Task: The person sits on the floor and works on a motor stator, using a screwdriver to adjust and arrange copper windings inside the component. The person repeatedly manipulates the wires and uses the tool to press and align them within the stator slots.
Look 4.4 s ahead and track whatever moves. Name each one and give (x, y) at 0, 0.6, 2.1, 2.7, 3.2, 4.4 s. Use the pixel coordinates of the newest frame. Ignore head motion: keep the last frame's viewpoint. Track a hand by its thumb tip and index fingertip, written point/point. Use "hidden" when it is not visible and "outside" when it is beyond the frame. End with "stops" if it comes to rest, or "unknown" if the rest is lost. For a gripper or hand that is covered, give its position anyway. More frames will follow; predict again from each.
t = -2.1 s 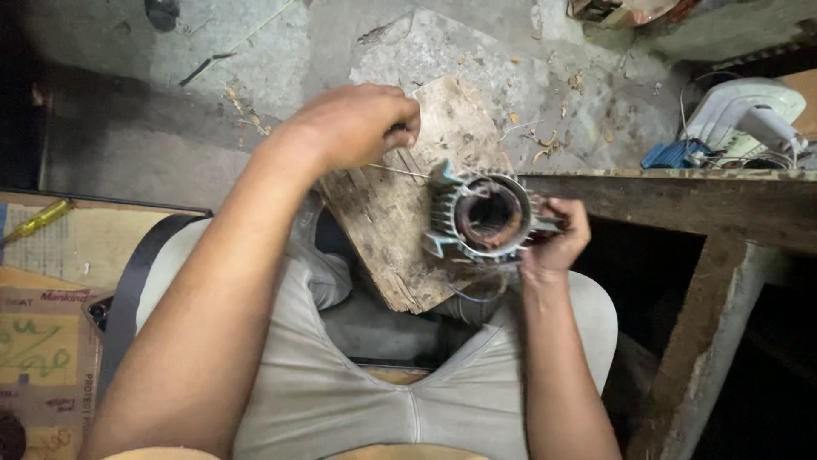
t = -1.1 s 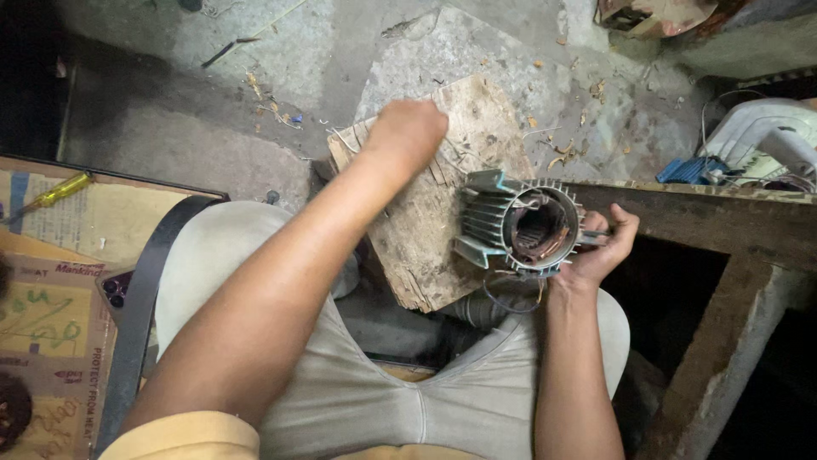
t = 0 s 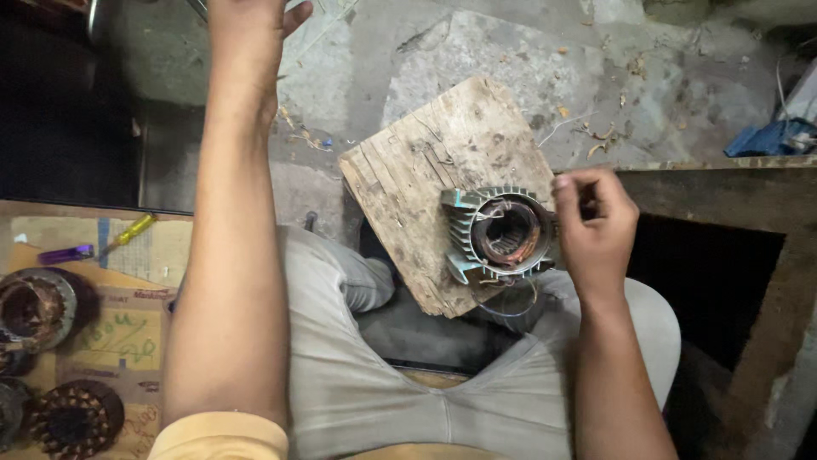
right hand: (564, 178)/(565, 183) (507, 227)/(517, 209) (499, 236)/(502, 215) (526, 245)/(537, 230) (534, 228)/(545, 215) (512, 238)/(520, 226)

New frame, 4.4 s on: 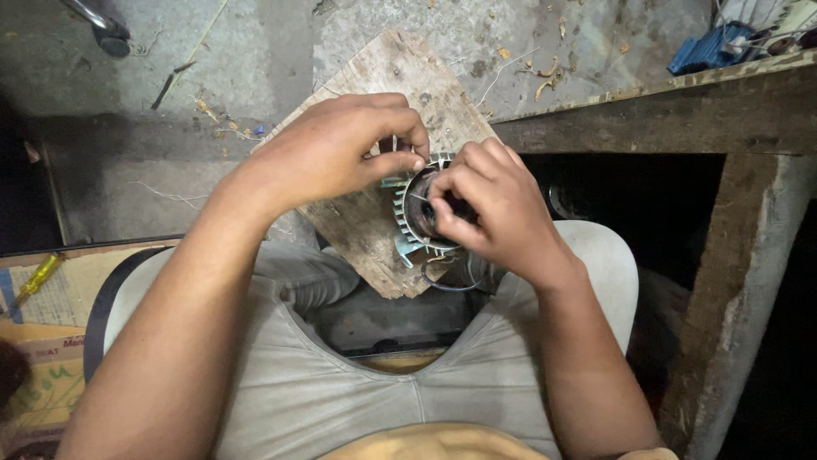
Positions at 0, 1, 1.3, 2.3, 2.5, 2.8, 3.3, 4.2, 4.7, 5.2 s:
left hand: (416, 171)/(414, 150) (410, 218)/(416, 202) (412, 218)/(408, 201) (412, 220)/(412, 205) (413, 221)/(409, 204) (412, 209)/(410, 191) (489, 274)/(495, 243) outside (409, 176)/(415, 154) (414, 167)/(417, 148)
right hand: (444, 207)/(448, 192) (452, 188)/(449, 162) (448, 185)/(444, 170) (455, 198)/(459, 182) (455, 218)/(463, 207) (459, 207)/(469, 196) (457, 177)/(459, 161) (452, 165)/(454, 158) (465, 173)/(469, 169) (461, 172)/(467, 168)

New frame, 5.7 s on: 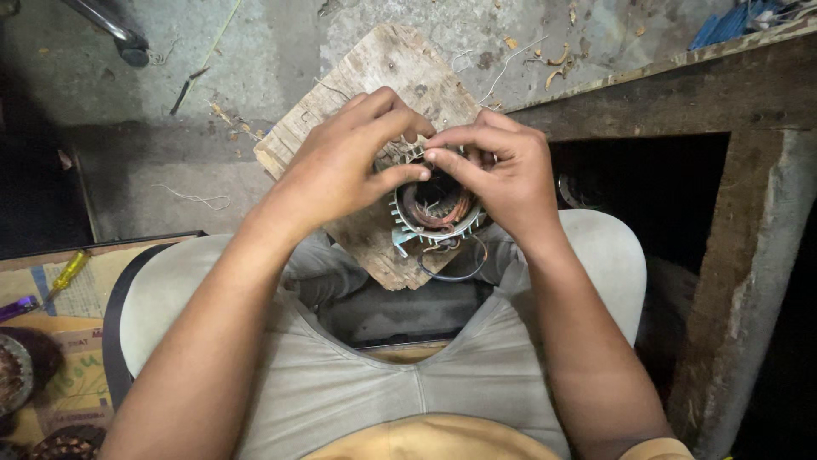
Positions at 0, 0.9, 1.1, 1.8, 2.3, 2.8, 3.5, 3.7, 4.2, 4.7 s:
finned motor stator with copper windings: (434, 194) (436, 194) (434, 193) (434, 193) (435, 194) (432, 202) (416, 172) (414, 188) (459, 219) (459, 187)
yellow-handled screwdriver: (68, 273) (68, 273) (68, 273) (68, 273) (68, 273) (68, 273) (29, 274) outside (539, 180) (520, 132)
left hand: (424, 178)/(420, 137) (418, 164)/(411, 146) (417, 162)/(413, 144) (415, 148)/(416, 138) (416, 144)/(420, 137) (389, 112)/(380, 76) (61, 254)/(50, 242) outside (483, 175)/(465, 139) (436, 165)/(438, 149)
right hand: (434, 157)/(435, 140) (441, 199)/(445, 185) (433, 182)/(442, 167) (417, 166)/(429, 154) (434, 183)/(421, 162) (442, 171)/(449, 154) (436, 115)/(449, 124) (435, 137)/(444, 141) (543, 160)/(510, 143) (541, 86)/(524, 114)

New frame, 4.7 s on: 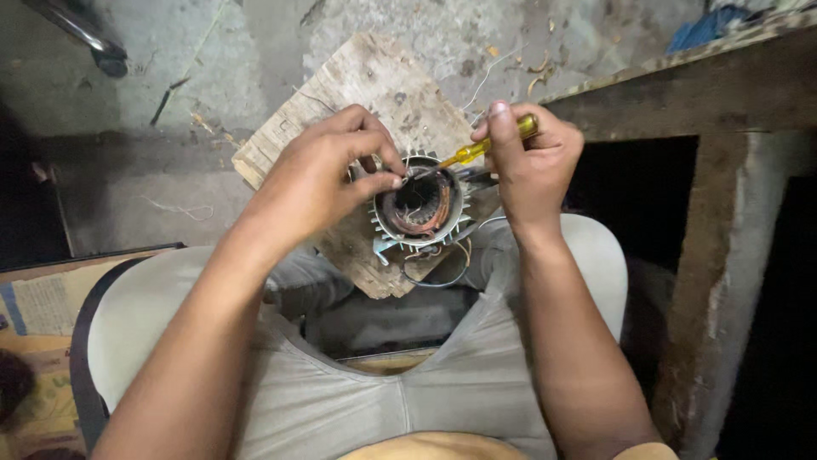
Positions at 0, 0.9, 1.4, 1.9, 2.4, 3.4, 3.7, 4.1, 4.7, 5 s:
finned motor stator with copper windings: (420, 204) (423, 199) (421, 197) (421, 200) (422, 202) (419, 195) (413, 199) (402, 209) (422, 197) (424, 197)
yellow-handled screwdriver: (477, 149) (467, 144) (452, 153) (449, 156) (452, 151) hidden hidden (427, 190) (441, 172) (446, 165)
left hand: (395, 183)/(397, 167) (406, 195)/(396, 173) (397, 177)/(386, 155) (388, 195)/(394, 172) (396, 190)/(397, 177) (413, 170)/(420, 141) (407, 164)/(417, 136) (396, 150)/(397, 128) (393, 224)/(395, 188) (400, 207)/(389, 185)
right hand: (497, 105)/(484, 131) (485, 106)/(473, 126) (462, 118)/(456, 139) (456, 123)/(450, 139) (468, 102)/(452, 133) (345, 250)/(375, 268) (392, 176)/(404, 236) (525, 84)/(490, 159) (526, 95)/(505, 158) (529, 98)/(505, 157)

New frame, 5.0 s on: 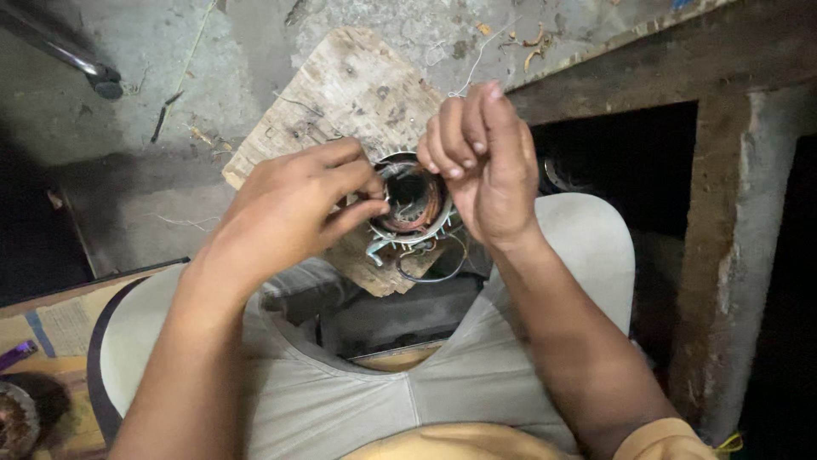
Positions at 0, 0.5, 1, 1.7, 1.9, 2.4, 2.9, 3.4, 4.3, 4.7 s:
yellow-handled screwdriver: (421, 166) (430, 160) (438, 154) (435, 164) (431, 165) (419, 171) (442, 145) (427, 145) (404, 146) (389, 159)
left hand: (381, 212)/(369, 191) (388, 204)/(373, 186) (379, 221)/(393, 180) (387, 223)/(392, 196) (388, 215)/(387, 196) (400, 198)/(369, 164) (391, 204)/(376, 183) (379, 204)/(360, 169) (396, 211)/(367, 147) (407, 200)/(354, 143)
right hand: (501, 87)/(484, 150) (480, 94)/(470, 159) (544, 82)/(512, 151) (536, 96)/(507, 164) (529, 97)/(501, 165) (511, 91)/(483, 159) (497, 95)/(454, 148) (346, 54)/(347, 92) (399, 44)/(389, 87) (326, 54)/(336, 94)

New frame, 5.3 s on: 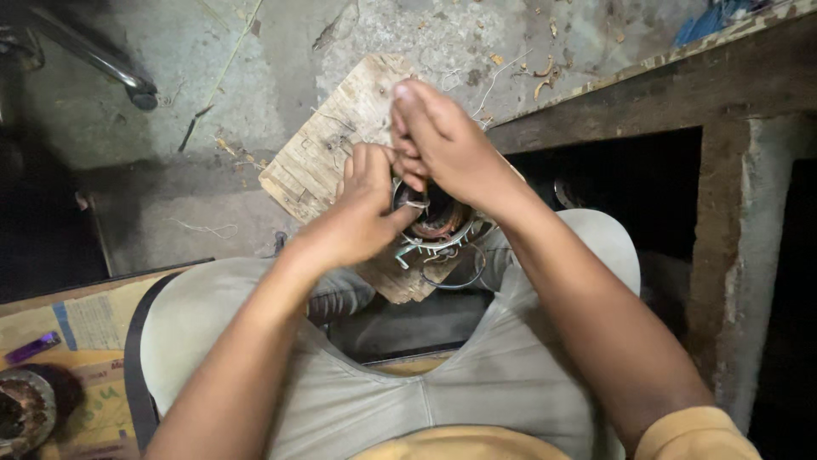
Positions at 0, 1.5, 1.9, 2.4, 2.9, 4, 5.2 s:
yellow-handled screwdriver: (423, 192) hidden (424, 180) (398, 196) (423, 186) (405, 222) hidden
left hand: (413, 209)/(403, 167) (398, 189)/(396, 153) (400, 187)/(395, 154) (401, 189)/(395, 161) (397, 188)/(389, 163) (398, 190)/(380, 178) (405, 185)/(392, 159)
right hand: (399, 93)/(404, 129) (385, 111)/(384, 157) (410, 69)/(407, 108) (350, 92)/(357, 134) (400, 75)/(401, 108) (416, 103)/(404, 144) (433, 124)/(415, 171)

